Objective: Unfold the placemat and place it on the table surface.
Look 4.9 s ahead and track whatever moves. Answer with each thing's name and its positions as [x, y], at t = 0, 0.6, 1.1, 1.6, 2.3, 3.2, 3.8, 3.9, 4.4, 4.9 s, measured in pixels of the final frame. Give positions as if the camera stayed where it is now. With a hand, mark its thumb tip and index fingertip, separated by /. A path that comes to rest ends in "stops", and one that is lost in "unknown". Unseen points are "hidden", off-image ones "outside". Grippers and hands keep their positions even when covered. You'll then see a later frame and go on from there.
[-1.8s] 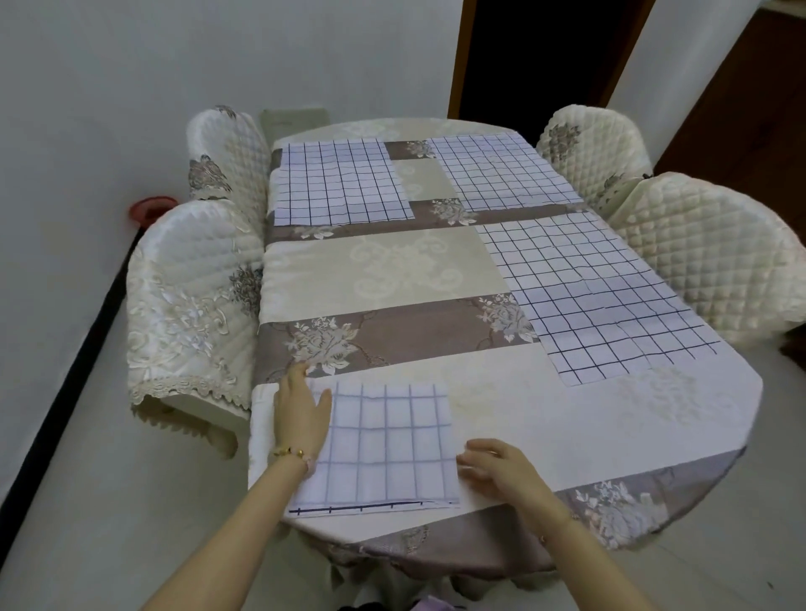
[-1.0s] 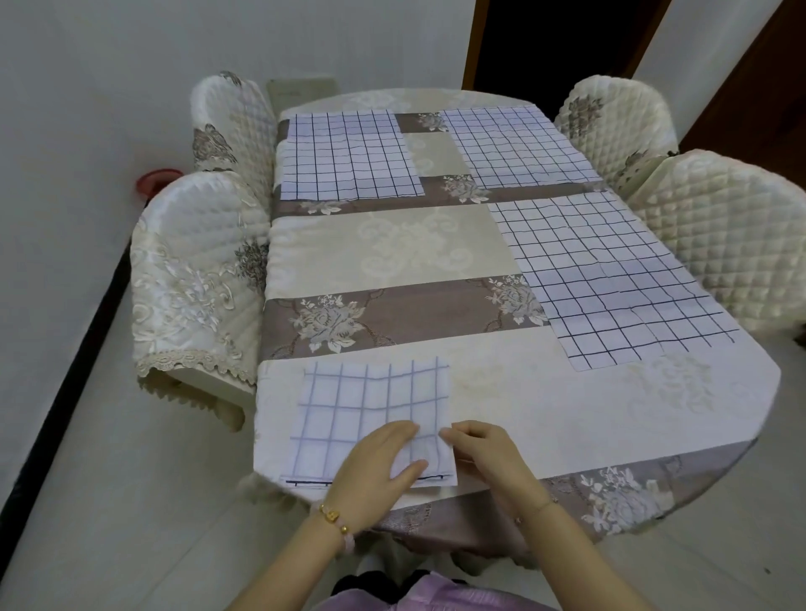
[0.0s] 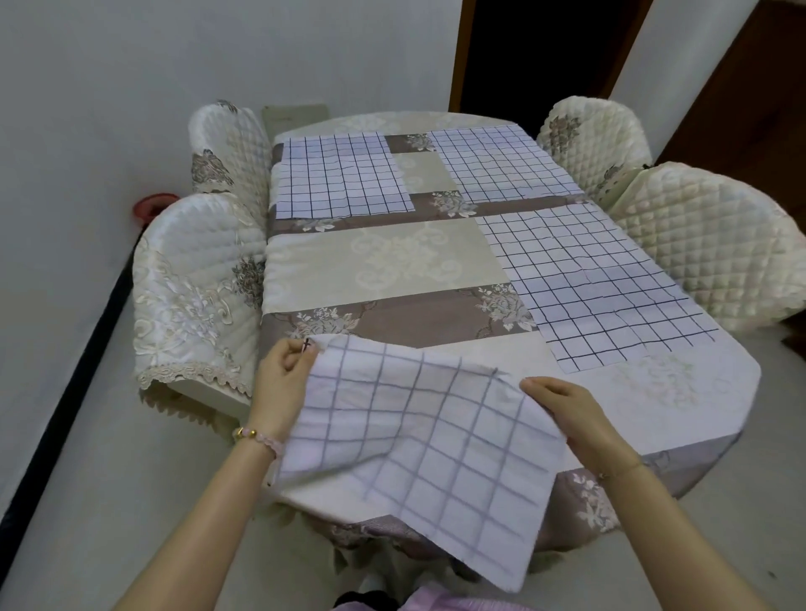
white grid-pattern placemat: [422, 435] [423, 463] [432, 449] [450, 431] [441, 457] [383, 391] [236, 398] [199, 404] [51, 317] [180, 250]
left hand: [318, 344]/[316, 358] [368, 363]/[366, 381] [345, 409]/[351, 417] [355, 413]/[365, 409] [407, 388]/[407, 376] [168, 327]/[168, 326] outside outside outside [82, 146]/[94, 150]
right hand: [521, 383]/[515, 386] [429, 370]/[431, 340] [423, 343]/[430, 356] [461, 328]/[465, 326] [413, 385]/[403, 386] [527, 303]/[544, 338] [387, 279]/[401, 308] [354, 285]/[373, 315] [245, 226]/[246, 243] [327, 212]/[321, 227]

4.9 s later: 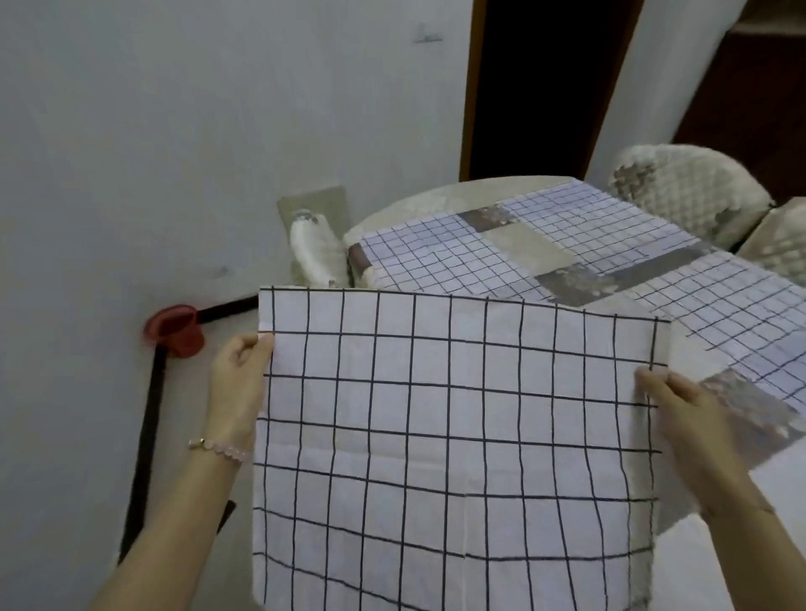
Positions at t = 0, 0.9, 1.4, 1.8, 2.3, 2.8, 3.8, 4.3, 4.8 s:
white grid-pattern placemat: [460, 460] [553, 425] [572, 432] [570, 428] [589, 445] stops
left hand: [271, 333]/[279, 332] [523, 296]/[517, 299] [547, 305]/[545, 310] [498, 328]/[505, 324] [508, 345]/[506, 338] [506, 345]/[503, 338] [550, 423]/[557, 427] [543, 430]/[561, 428] [541, 373]/[561, 357]
right hand: [645, 366]/[633, 385] [782, 540]/[757, 558] [777, 518]/[765, 535] [731, 575]/[734, 584] outside outside [734, 520]/[761, 515] [617, 529]/[632, 523] [621, 528]/[642, 511]

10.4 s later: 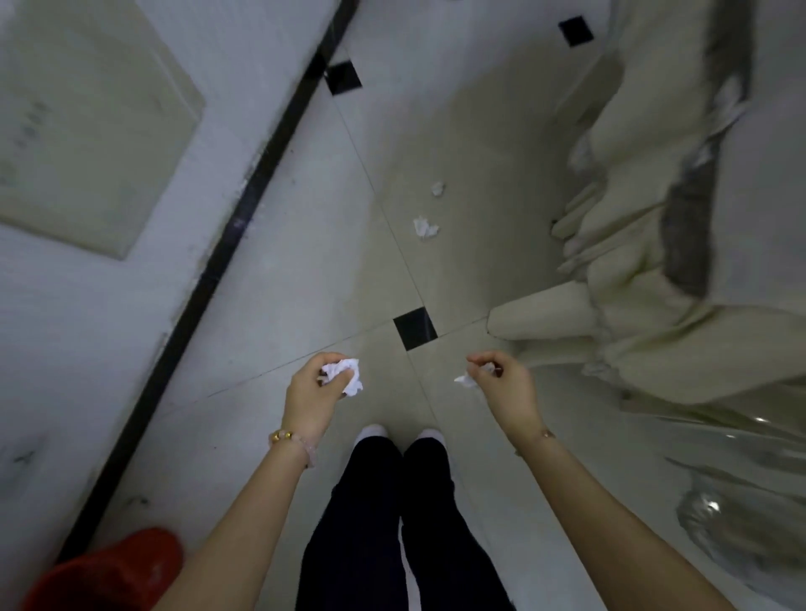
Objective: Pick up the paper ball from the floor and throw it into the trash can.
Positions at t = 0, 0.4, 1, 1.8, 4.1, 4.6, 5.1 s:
crumpled white paper ball: [343, 375] [200, 537] outside outside hidden hidden hidden
thin crumpled white paper ball: [474, 377] [508, 450] outside outside hidden hidden hidden
left hand: [350, 373]/[352, 366] [210, 522]/[229, 500] outside outside outside unknown
right hand: [472, 364]/[467, 360] [492, 433]/[491, 436] outside outside outside unknown

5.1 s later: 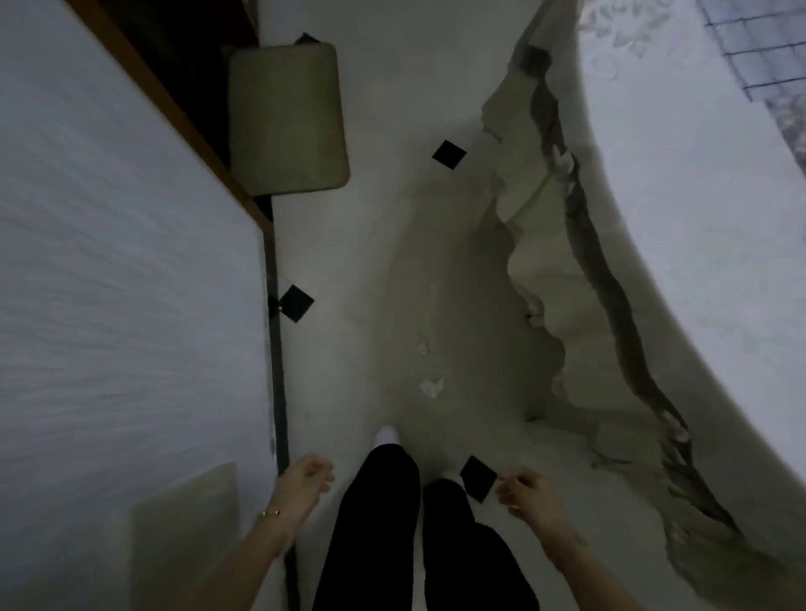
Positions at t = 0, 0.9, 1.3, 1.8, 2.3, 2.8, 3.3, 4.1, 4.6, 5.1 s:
small white paper ball: [424, 345] [426, 346] [401, 348] [381, 344] [300, 365] [202, 341] outside outside outside outside
elongated white paper ball: [432, 388] [427, 384] [442, 370] [455, 365] [502, 344] [477, 293] [327, 372] outside outside outside

